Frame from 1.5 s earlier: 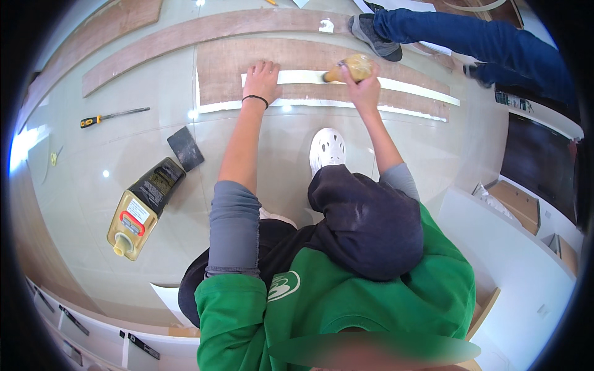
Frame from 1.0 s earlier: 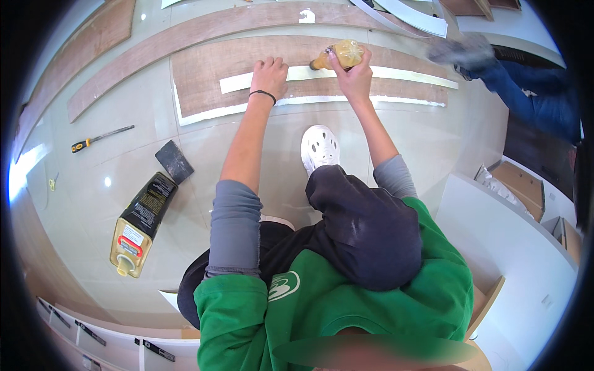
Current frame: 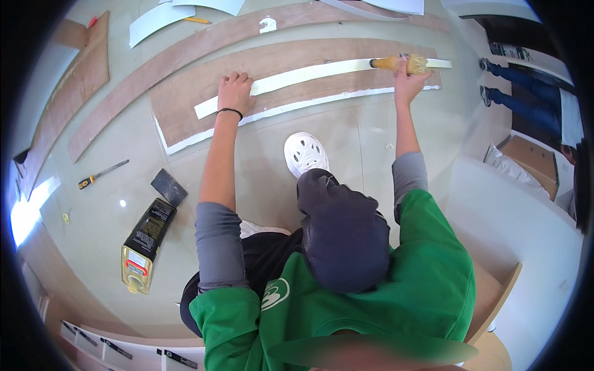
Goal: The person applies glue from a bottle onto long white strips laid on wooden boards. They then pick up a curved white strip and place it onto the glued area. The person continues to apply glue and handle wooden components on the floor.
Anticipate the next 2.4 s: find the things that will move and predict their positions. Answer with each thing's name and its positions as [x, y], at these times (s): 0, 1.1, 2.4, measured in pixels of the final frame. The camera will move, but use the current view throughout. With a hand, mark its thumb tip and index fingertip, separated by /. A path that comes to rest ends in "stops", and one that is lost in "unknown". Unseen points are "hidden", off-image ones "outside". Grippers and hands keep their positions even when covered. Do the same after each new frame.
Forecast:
amber glue bottle: [401, 64] [411, 88] [236, 34]
long cream-white laminate strip: [320, 70] [354, 62] outside
left hand: [251, 99]/[250, 84] [240, 89]/[242, 72] unknown
right hand: [401, 57]/[417, 64] [428, 86]/[425, 88] [231, 48]/[239, 25]

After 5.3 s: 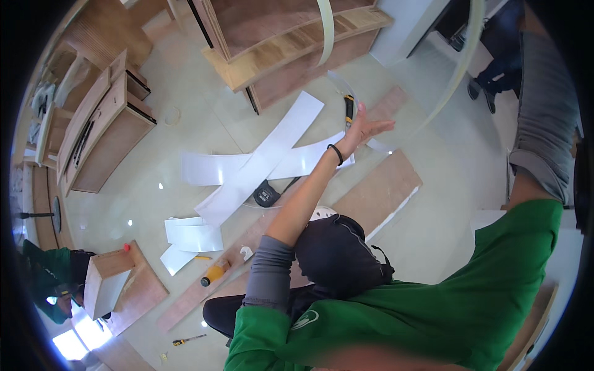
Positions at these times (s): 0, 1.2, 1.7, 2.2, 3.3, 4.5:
long cream-white laminate strip: [461, 67] [328, 6] [328, 35] outside [297, 70] [297, 70]
left hand: [357, 103]/[388, 120] [325, 61]/[374, 71] [303, 57]/[347, 72] [262, 19]/[317, 33] [244, 5]/[271, 13] [212, 263]/[316, 231]

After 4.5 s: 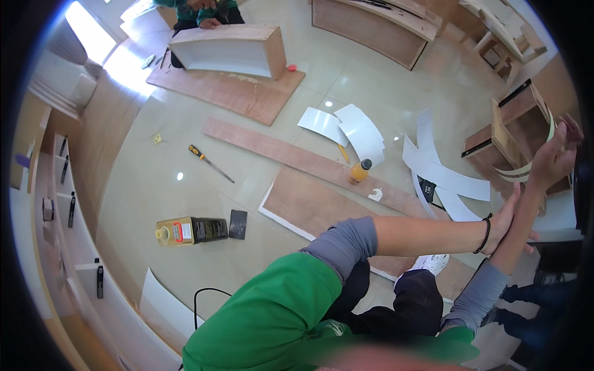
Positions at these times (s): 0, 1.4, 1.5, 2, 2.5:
narrow white edging strip: [422, 197] [432, 264] [416, 279] [401, 317] [401, 317]
left hand: [512, 175]/[535, 216] [418, 204]/[426, 198] [414, 211]/[415, 206] [382, 265]/[371, 246] [374, 267]/[371, 262]

